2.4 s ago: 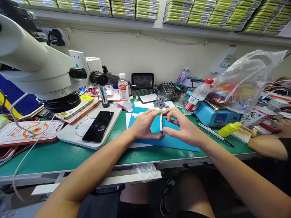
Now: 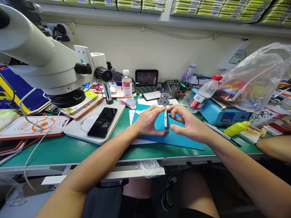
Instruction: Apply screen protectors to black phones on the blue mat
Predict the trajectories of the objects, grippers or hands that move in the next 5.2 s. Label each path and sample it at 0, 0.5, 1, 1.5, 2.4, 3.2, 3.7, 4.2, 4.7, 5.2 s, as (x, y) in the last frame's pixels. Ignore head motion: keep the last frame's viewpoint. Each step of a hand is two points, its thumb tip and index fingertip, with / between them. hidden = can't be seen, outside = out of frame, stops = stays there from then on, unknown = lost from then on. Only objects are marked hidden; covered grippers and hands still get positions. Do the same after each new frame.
black phone with silver edges: (166, 119) (166, 119) (164, 119) (163, 117) (162, 117) (160, 118) (161, 130) stops
white cleaning cloth: (139, 112) (139, 112) (139, 112) (139, 112) (139, 112) (139, 112) (139, 112) (140, 113) (146, 109) (152, 115)
left hand: (167, 130)/(170, 108) (167, 129)/(170, 108) (165, 127)/(171, 107) (166, 127)/(169, 105) (163, 123)/(164, 103) (161, 122)/(158, 102) (156, 125)/(157, 115) (146, 111)/(145, 113) (147, 105)/(147, 106) (152, 111)/(157, 108)
right hand: (171, 126)/(175, 119) (172, 126)/(176, 119) (167, 126)/(172, 118) (168, 129)/(175, 120) (168, 131)/(172, 122) (172, 124)/(177, 119) (172, 110)/(172, 103) (171, 115)/(167, 106) (169, 113)/(166, 105) (159, 112)/(157, 114)

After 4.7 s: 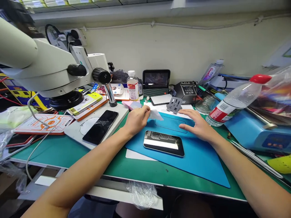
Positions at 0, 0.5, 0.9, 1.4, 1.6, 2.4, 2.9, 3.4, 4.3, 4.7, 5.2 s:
white cleaning cloth: (154, 114) (160, 122) (153, 131) (158, 142) (149, 144) (167, 139) (168, 138) (149, 134) (167, 135) (171, 135) (174, 136)
left hand: (149, 111)/(149, 113) (155, 119)/(161, 116) (149, 127)/(158, 126) (166, 146)/(166, 129) (164, 155)/(161, 131) (197, 157)/(171, 126) (203, 156)/(173, 125) (175, 145)/(155, 123) (193, 149)/(166, 123) unknown
right hand: (177, 124)/(175, 113) (164, 122)/(161, 123) (163, 136)/(160, 138) (174, 117)/(167, 118) (176, 114)/(169, 116) (181, 114)/(171, 116) (181, 114)/(170, 116) (181, 114)/(170, 116) (186, 112)/(173, 114) (186, 112)/(172, 115) (190, 111)/(175, 115)

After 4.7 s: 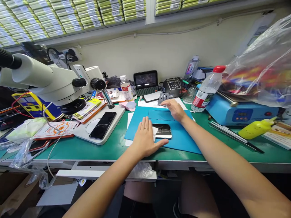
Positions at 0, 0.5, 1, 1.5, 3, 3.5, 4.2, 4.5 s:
white cleaning cloth: (164, 127) (169, 127) (146, 128) (168, 126) (145, 128) (174, 130) (153, 131) (146, 125)

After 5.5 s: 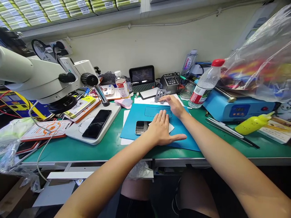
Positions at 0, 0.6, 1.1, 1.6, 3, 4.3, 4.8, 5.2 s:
white cleaning cloth: (169, 128) (146, 126) (168, 127) (135, 123) (141, 127) (138, 124) (160, 123) (166, 123)
left hand: (187, 136)/(167, 114) (157, 132)/(144, 115) (186, 132)/(166, 115) (148, 126)/(135, 115) (144, 124)/(138, 126) (142, 127)/(132, 124) (163, 125)/(153, 122) (170, 125)/(159, 120)
right hand: (168, 96)/(158, 103) (171, 97)/(159, 104) (170, 96)/(159, 104) (172, 96)/(159, 105) (176, 94)/(159, 104) (174, 94)/(159, 103) stops

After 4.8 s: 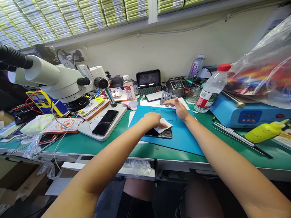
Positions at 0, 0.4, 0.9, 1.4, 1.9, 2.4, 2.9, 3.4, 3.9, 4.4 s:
white cleaning cloth: (163, 125) (170, 125) (158, 128) (170, 131) (147, 130) (151, 126) (170, 130) (162, 127) (156, 126) (150, 125)
left hand: (167, 127)/(157, 124) (173, 127)/(163, 123) (164, 132)/(152, 130) (175, 134)/(161, 129) (148, 135)/(137, 131) (163, 132)/(150, 136) (181, 139)/(164, 139) (171, 132)/(160, 137) (167, 132)/(154, 135) (159, 127)/(149, 134)
right hand: (177, 97)/(162, 106) (177, 97)/(163, 106) (177, 97)/(162, 106) (176, 98)/(163, 107) (177, 98)/(163, 107) (176, 98)/(163, 106) (176, 98)/(164, 106) (176, 99)/(163, 107) (173, 99)/(162, 106) (169, 101)/(161, 105)

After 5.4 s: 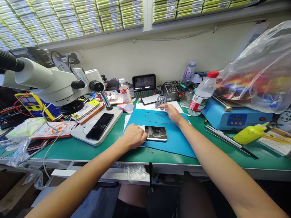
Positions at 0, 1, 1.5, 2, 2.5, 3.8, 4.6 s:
white cleaning cloth: (141, 129) (140, 126) (147, 127) (158, 126) (158, 131) (154, 124) (159, 125)
left hand: (145, 133)/(140, 140) (142, 129)/(138, 132) (153, 132)/(147, 138) (165, 131)/(159, 136) (170, 136)/(165, 141) (159, 127)/(155, 133) (165, 128)/(160, 133)

